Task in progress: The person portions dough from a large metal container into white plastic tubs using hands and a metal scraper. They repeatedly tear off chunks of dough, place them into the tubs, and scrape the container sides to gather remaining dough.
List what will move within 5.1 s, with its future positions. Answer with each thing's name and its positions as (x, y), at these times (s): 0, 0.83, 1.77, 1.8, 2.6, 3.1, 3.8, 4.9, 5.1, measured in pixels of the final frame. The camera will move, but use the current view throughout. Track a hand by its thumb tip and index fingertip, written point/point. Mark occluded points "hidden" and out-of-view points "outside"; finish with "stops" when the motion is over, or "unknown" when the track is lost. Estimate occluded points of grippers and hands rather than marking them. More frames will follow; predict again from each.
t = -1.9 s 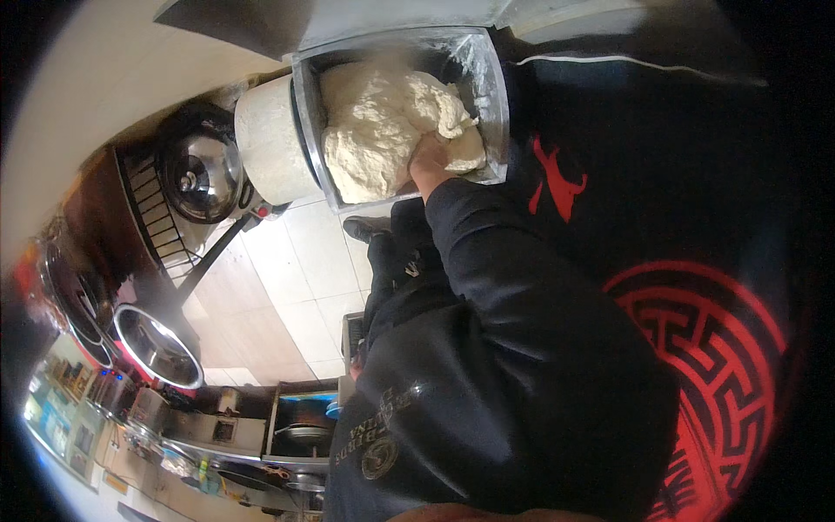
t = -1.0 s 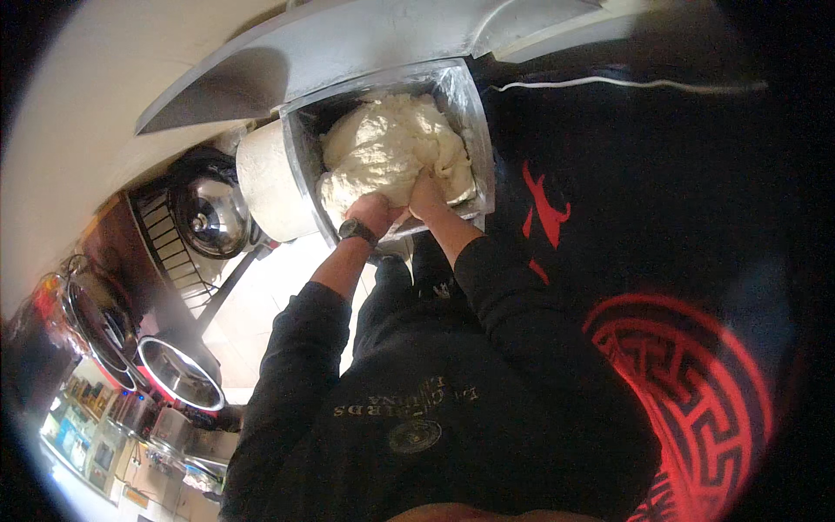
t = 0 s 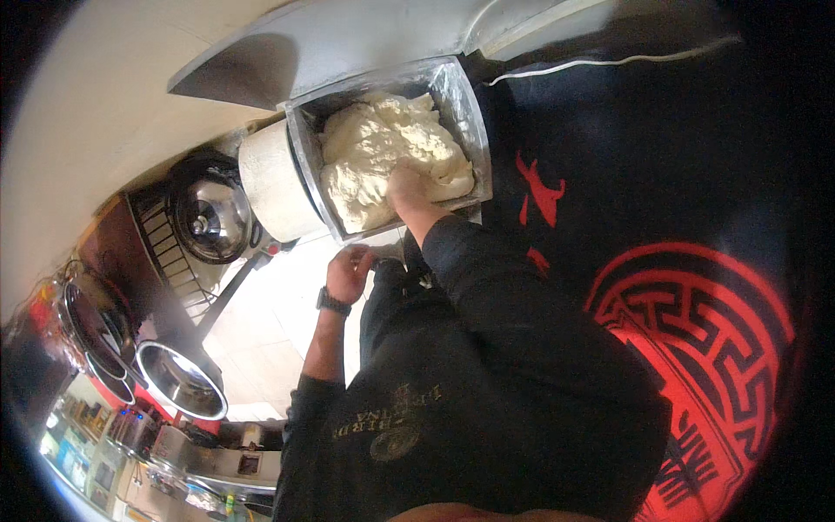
large mass of pale dough: (389, 157) (387, 152) (388, 149) (387, 149) (389, 151) (388, 147) (386, 152) (377, 170) (380, 167)
left hand: (370, 255)/(367, 250) (388, 211)/(371, 208) (394, 216)/(381, 201) (390, 221)/(377, 203) (381, 188)/(371, 187) (367, 202)/(343, 195) (397, 198)/(373, 197) (299, 155)/(288, 167) (304, 153)/(294, 166)
right hand: (395, 180)/(400, 174) (442, 185)/(444, 176) (433, 186)/(430, 185) (433, 189)/(429, 189) (413, 187)/(412, 183) (390, 194)/(395, 175) (389, 180)/(397, 165) (423, 175)/(427, 166) (425, 177)/(428, 166)

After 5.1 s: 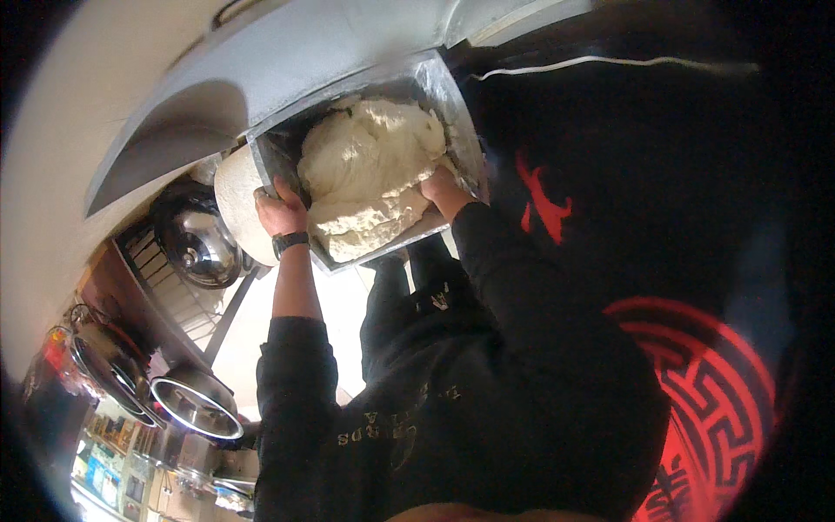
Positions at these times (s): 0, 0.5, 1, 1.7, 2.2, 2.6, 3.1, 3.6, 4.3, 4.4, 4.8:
right hand: (417, 178)/(419, 165) (428, 187)/(429, 170) (420, 175)/(426, 163) (429, 190)/(431, 187) (420, 178)/(420, 176) (434, 175)/(435, 173) (437, 197)/(435, 195) (422, 180)/(422, 180) (432, 184)/(433, 184) (427, 182)/(429, 180) (410, 203)/(410, 168)

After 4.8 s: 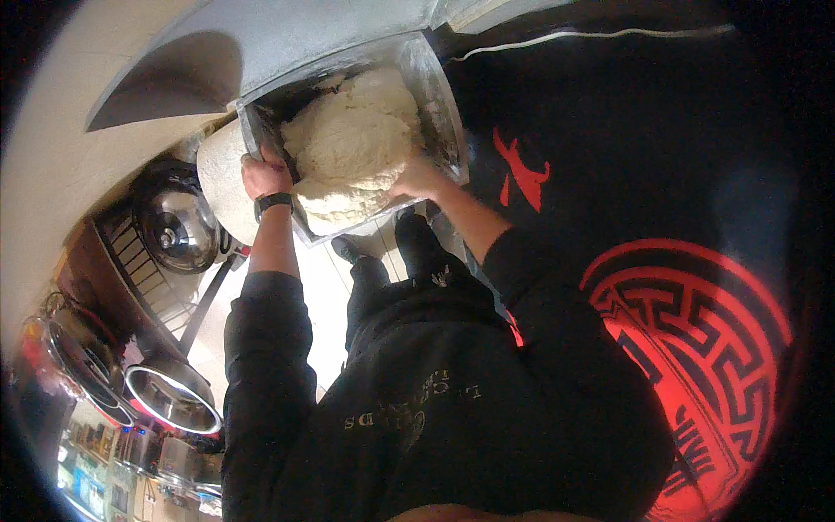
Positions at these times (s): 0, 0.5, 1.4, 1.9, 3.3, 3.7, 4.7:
right hand: (390, 183)/(391, 150) (387, 161)/(405, 140) (376, 186)/(381, 177) (386, 175)/(392, 164) (407, 180)/(402, 179) (455, 147)/(454, 139) (452, 154)/(454, 151)

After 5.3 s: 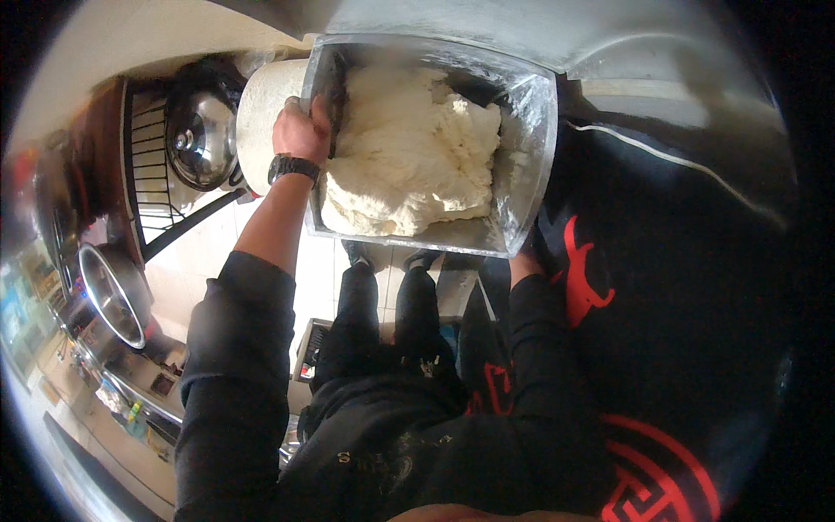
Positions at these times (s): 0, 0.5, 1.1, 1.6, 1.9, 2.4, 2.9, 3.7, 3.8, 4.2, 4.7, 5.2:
large mass of pale dough: (407, 154) (407, 154) (422, 143) (435, 140) (429, 138) (416, 132) (417, 129) (431, 124) (426, 120) (429, 125) (422, 120) (436, 116)
left hand: (319, 102)/(302, 113) (325, 98)/(307, 110) (336, 97)/(320, 100) (340, 113)/(321, 105) (295, 141)/(289, 156) (283, 360)/(281, 359) (291, 370)/(296, 370) (295, 365)/(300, 369) (295, 362)/(296, 362) (291, 366)/(295, 366) (298, 365)/(302, 365) (291, 365)/(296, 366)
right hand: (508, 207)/(512, 205) (513, 224)/(518, 222) (405, 200)/(430, 170) (429, 173)/(440, 159) (424, 155)/(434, 149) (379, 211)/(402, 175) (357, 208)/(387, 169) (354, 201)/(359, 194) (361, 199)/(369, 189) (372, 198)/(387, 187) (366, 210)/(384, 214) (359, 204)/(367, 195)

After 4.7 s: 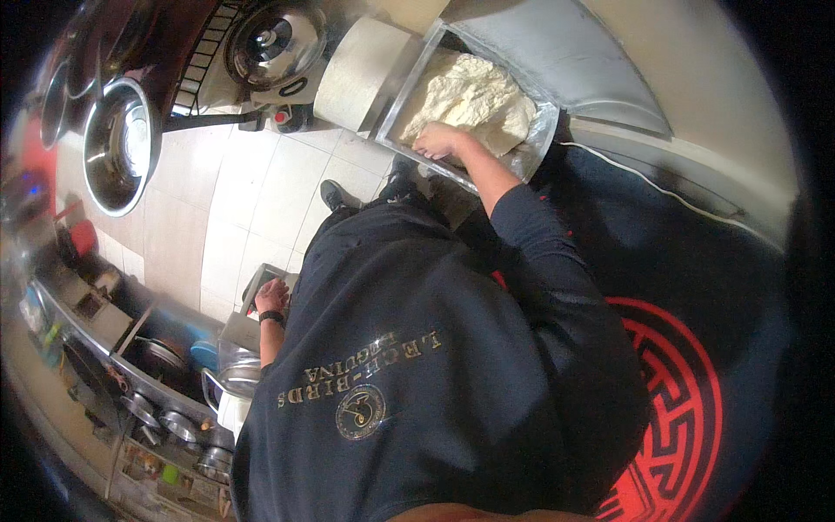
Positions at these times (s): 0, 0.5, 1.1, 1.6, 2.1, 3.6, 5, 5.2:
left hand: (276, 279)/(279, 281) (277, 272)/(280, 275) (282, 273)/(286, 276) (277, 263)/(283, 261) (277, 291)/(277, 291) (284, 248)/(282, 255) (101, 198)/(113, 195) (103, 196)/(115, 188)
right hand: (413, 145)/(421, 155) (399, 143)/(404, 141) (404, 123)/(407, 115) (424, 121)/(441, 106) (427, 112)/(451, 97) (478, 116)/(483, 105) unknown

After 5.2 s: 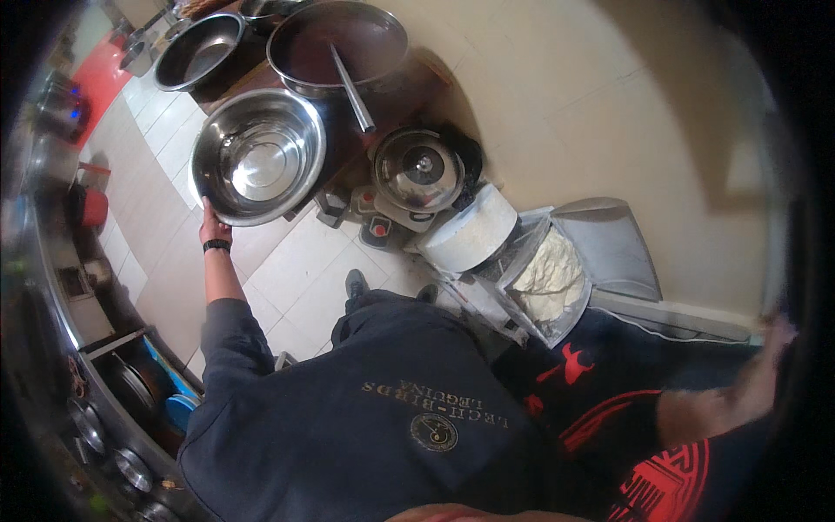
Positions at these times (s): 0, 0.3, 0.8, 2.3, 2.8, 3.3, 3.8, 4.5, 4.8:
metal scraper with blue handle: hidden (587, 307) (556, 329) (512, 304) (514, 296) (522, 300) (503, 291) (526, 299) (525, 294)
left hand: (205, 197)/(216, 200) (224, 240)/(248, 243) (311, 345)/(307, 351) (325, 384)/(319, 376) (340, 385)/(334, 375) (338, 395)/(332, 386) (336, 394)/(330, 386) (342, 364)/(336, 357) (342, 362)/(337, 355)
right hand: (772, 318)/(787, 306) (603, 330)/(600, 324) (569, 348)/(564, 332) (522, 309)/(525, 311) (522, 303)/(531, 308) (530, 302)/(537, 306) (511, 295)/(510, 296) (537, 307)/(527, 306) (532, 298)/(523, 298)

